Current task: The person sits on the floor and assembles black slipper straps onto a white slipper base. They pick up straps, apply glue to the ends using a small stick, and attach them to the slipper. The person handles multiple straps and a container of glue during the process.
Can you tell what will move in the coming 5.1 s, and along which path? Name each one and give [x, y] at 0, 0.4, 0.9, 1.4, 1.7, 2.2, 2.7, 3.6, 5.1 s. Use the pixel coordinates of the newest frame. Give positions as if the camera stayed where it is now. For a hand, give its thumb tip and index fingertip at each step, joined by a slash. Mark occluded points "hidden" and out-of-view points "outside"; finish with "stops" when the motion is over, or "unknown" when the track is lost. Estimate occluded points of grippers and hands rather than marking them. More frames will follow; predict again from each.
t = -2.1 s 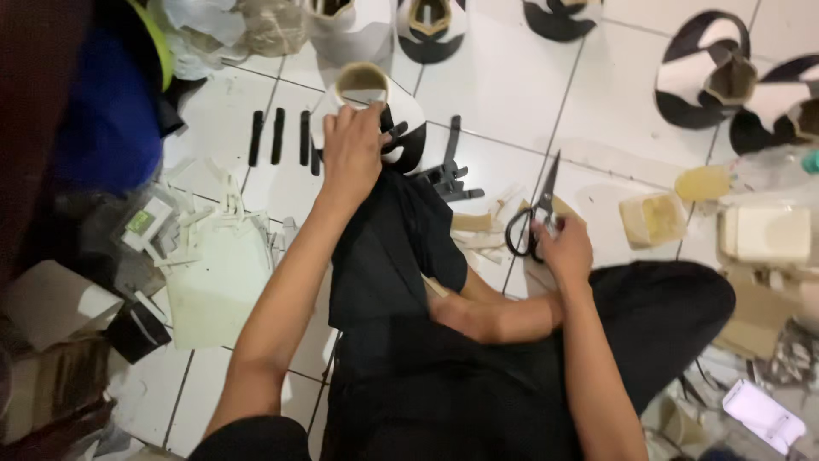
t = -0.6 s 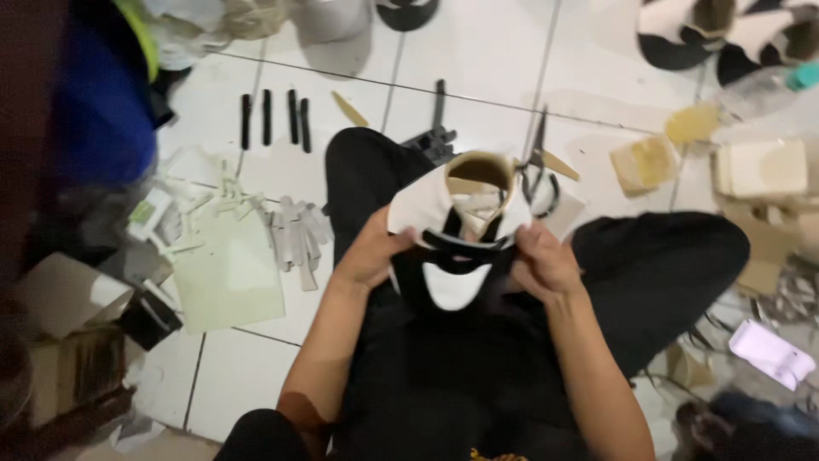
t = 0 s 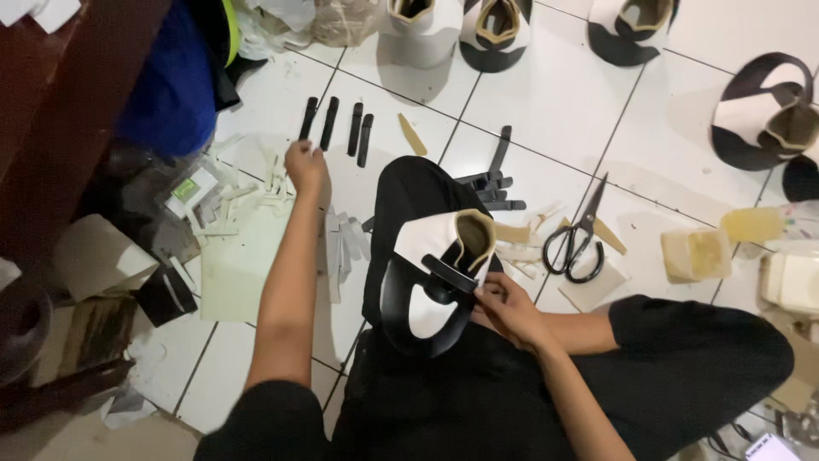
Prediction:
black and white shoe upper: [438, 279] [440, 276] [465, 277] [465, 277] [465, 277] [465, 277] [465, 277] [473, 265] [561, 281]
black strap: [308, 119] [312, 114] [454, 225] [584, 316] [586, 326] [594, 337] [593, 329] [573, 337] [685, 371]
left hand: [318, 150]/[309, 143] [309, 140]/[303, 136] [450, 231]/[465, 221] [591, 324]/[584, 302] [575, 324]/[579, 304] [584, 345]/[587, 318] [549, 310]/[572, 304] [492, 287]/[474, 273] [535, 287]/[546, 253]
right hand: [475, 296]/[480, 286] [487, 296]/[491, 282] [556, 268]/[530, 257] [610, 351]/[624, 323] [625, 376]/[644, 335] [630, 369]/[649, 340] [634, 369]/[649, 343] [578, 356]/[573, 339] [689, 363]/[667, 356]

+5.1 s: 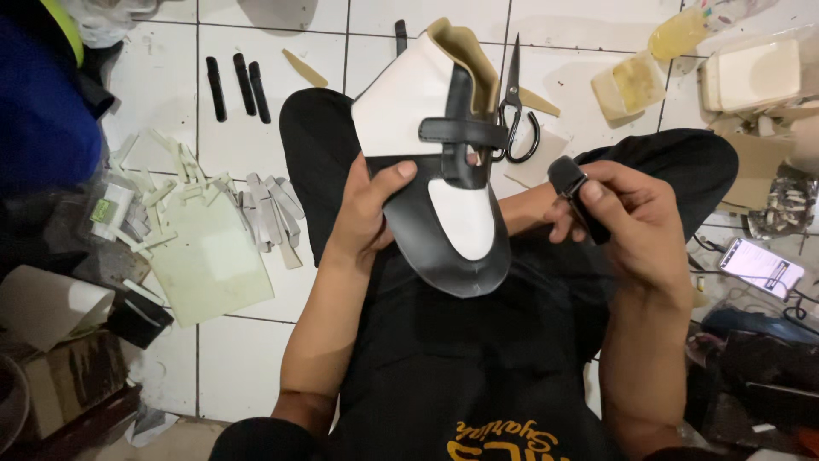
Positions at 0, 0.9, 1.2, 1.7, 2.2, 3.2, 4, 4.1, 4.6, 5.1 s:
black and white shoe upper: [435, 156] [450, 189] [447, 191] [453, 203] [444, 206] [403, 180] [332, 142] stops
black strap: [578, 201] [567, 206] [564, 208] [593, 197] [592, 172] [563, 158] [418, 91] [420, 95] [438, 104] [432, 75]
black strap: [216, 88] [216, 88] [216, 88] [216, 88] [216, 88] [216, 88] [216, 88] [216, 88] [210, 79] [270, 37]
left hand: [412, 172]/[420, 135] [396, 185]/[437, 165] [392, 189]/[438, 173] [399, 214]/[441, 173] [385, 180]/[445, 177] [358, 176]/[399, 159] [295, 174]/[300, 181] [282, 156]/[282, 160] [221, 90]/[197, 87] [274, 33]/[260, 8]
right hand: [585, 192]/[568, 195] [647, 151]/[542, 181] [610, 169]/[524, 186] [607, 199]/[581, 204] [615, 148]/[587, 152] [566, 146]/[562, 144] [417, 82]/[421, 79] [420, 88]/[422, 84] [440, 98]/[443, 92] [425, 64]/[434, 59]

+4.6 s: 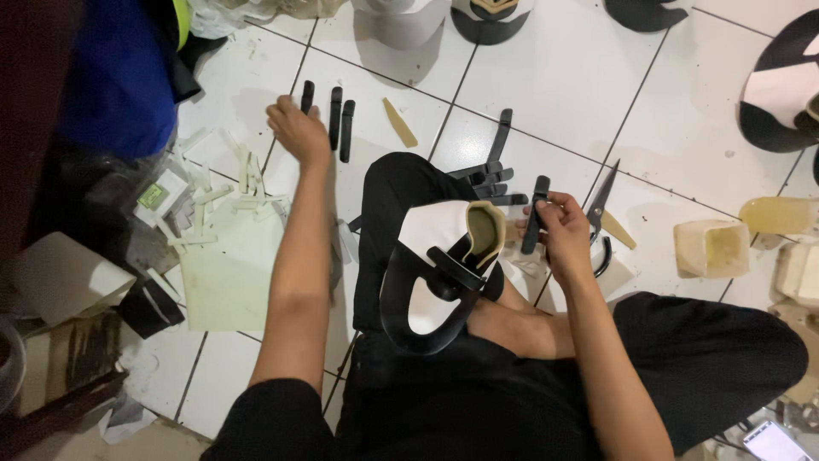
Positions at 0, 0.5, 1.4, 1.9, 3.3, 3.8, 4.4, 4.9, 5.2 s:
black and white shoe upper: [439, 274] [439, 274] [439, 274] [439, 274] [439, 274] [439, 274] [465, 289] [458, 274] [498, 256]
black strap: [535, 215] [529, 174] [453, 114] stops
black strap: [306, 102] [403, 115] [564, 225] [652, 339] [604, 304] [600, 298] [584, 369] [586, 311] [622, 325]
left hand: [314, 117]/[292, 109] [413, 120]/[408, 92] [571, 239]/[581, 187] [625, 345]/[647, 299] [566, 297]/[564, 283] [557, 286]/[555, 273] [445, 277]/[454, 258] [442, 236]/[447, 238] [447, 223]/[482, 214]
right hand: [540, 210]/[542, 203] [528, 164]/[535, 157] [585, 279]/[582, 258] [620, 344]/[647, 309] [739, 323]/[634, 309] [751, 324]/[642, 312] [577, 354]/[586, 361] [608, 302]/[602, 304] [649, 315]/[638, 313]

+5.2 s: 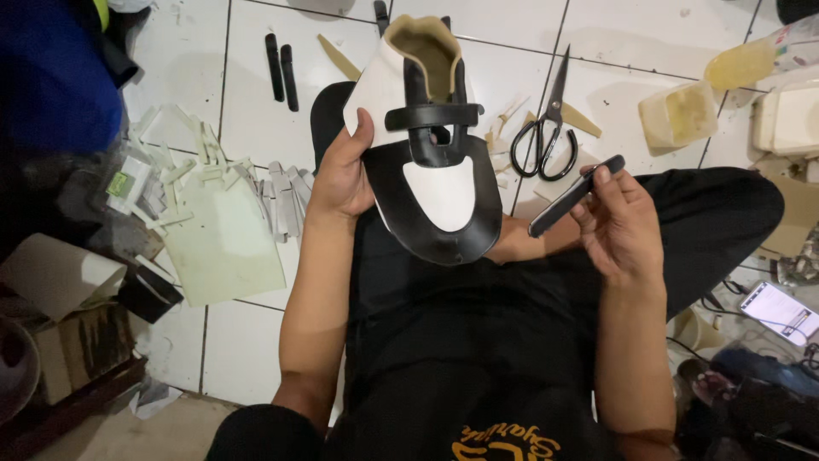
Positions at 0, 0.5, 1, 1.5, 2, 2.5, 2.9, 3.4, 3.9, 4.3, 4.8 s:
black and white shoe upper: [429, 143] [435, 156] [386, 213] [392, 206] [399, 221] stops
black strap: [576, 196] [584, 204] [513, 125] [466, 15] outside outside stops
black strap: [274, 68] [274, 68] [274, 68] [274, 68] [274, 68] [270, 48] [404, 81] [520, 113] [540, 110] stops
black strap: [289, 78] [289, 78] [289, 78] [289, 78] [289, 78] [280, 58] [417, 81] [550, 83] [568, 86] stops
left hand: [363, 113]/[399, 99] [373, 124]/[402, 111] [346, 191]/[317, 178] [341, 165]/[330, 139] [277, 75]/[257, 68] [282, 65]/[267, 58] [434, 90]/[420, 74] [536, 58]/[548, 53] [558, 48]/[583, 50] [540, 62]/[564, 64] [553, 50]/[582, 54]
right hand: [601, 181]/[592, 183] [611, 183]/[597, 184] [549, 124]/[545, 130] [478, 24]/[485, 20] outside [518, 124]/[517, 114] [508, 89]/[499, 80] [554, 57]/[553, 51] [582, 57]/[574, 58] [580, 67]/[575, 62] [580, 65]/[576, 59]

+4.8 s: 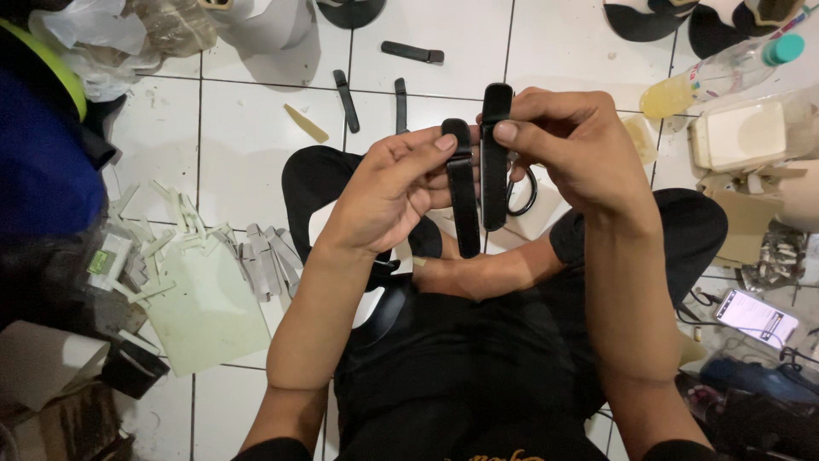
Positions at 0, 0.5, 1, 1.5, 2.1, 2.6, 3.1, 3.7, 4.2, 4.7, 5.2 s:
black and white shoe upper: [381, 271] [381, 271] [381, 271] [381, 271] [381, 271] [381, 271] [381, 271] [381, 271] [380, 257] [338, 213] [356, 178]
black strap: [462, 188] [457, 191] [456, 211] [457, 212] [457, 186] [439, 164] [231, 149] [229, 155] [232, 169] stops
black strap: [494, 158] [488, 163] [487, 179] [487, 180] [482, 151] [444, 162] [236, 150] [231, 156] [234, 171] stops
left hand: [462, 140]/[492, 136] [456, 149]/[482, 142] [453, 173]/[476, 159] [451, 175]/[475, 158] [441, 150]/[468, 146] [417, 143]/[431, 127] [225, 127]/[221, 129] [245, 171]/[189, 146] [393, 238]/[353, 187] [303, 198]/[302, 176] [341, 177]/[293, 125]
right hand: [499, 138]/[496, 132] [493, 149]/[486, 137] [494, 148]/[486, 153] [497, 152]/[488, 160] [488, 122]/[482, 133] [431, 135]/[433, 128] [393, 182]/[389, 160] [457, 207]/[464, 194] [639, 194]/[644, 191] [817, 287]/[818, 285] [543, 292]/[571, 221]

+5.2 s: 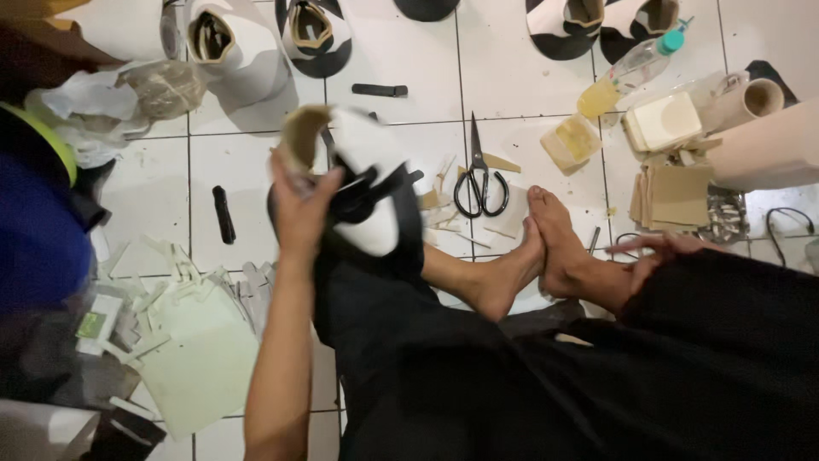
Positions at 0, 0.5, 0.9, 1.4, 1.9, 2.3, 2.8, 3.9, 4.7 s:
black and white shoe upper: [352, 187] [520, 147] [514, 128] [433, 206] [446, 200] stops
bunch of black straps: [383, 150] [383, 150] [398, 168] [316, 122] [502, 91] [513, 89] [468, 83] [435, 115] [505, 131]
black strap: hidden hidden hidden hidden hidden [523, 102] [555, 79] [555, 100] [563, 103]
left hand: [341, 179]/[294, 142] [481, 182]/[431, 134] [393, 200]/[376, 180] [333, 143]/[316, 139] [518, 140]/[497, 134] [518, 134]/[514, 130] [468, 115]/[467, 108] [433, 133]/[420, 131] [505, 131]/[496, 117]
right hand: [534, 273]/[544, 205] [530, 169]/[539, 152] [522, 140]/[521, 134] [450, 220]/[459, 224] [502, 118]/[489, 117] [519, 101]/[511, 114] [557, 79]/[552, 70] [553, 106]/[561, 69] [567, 107]/[570, 109]

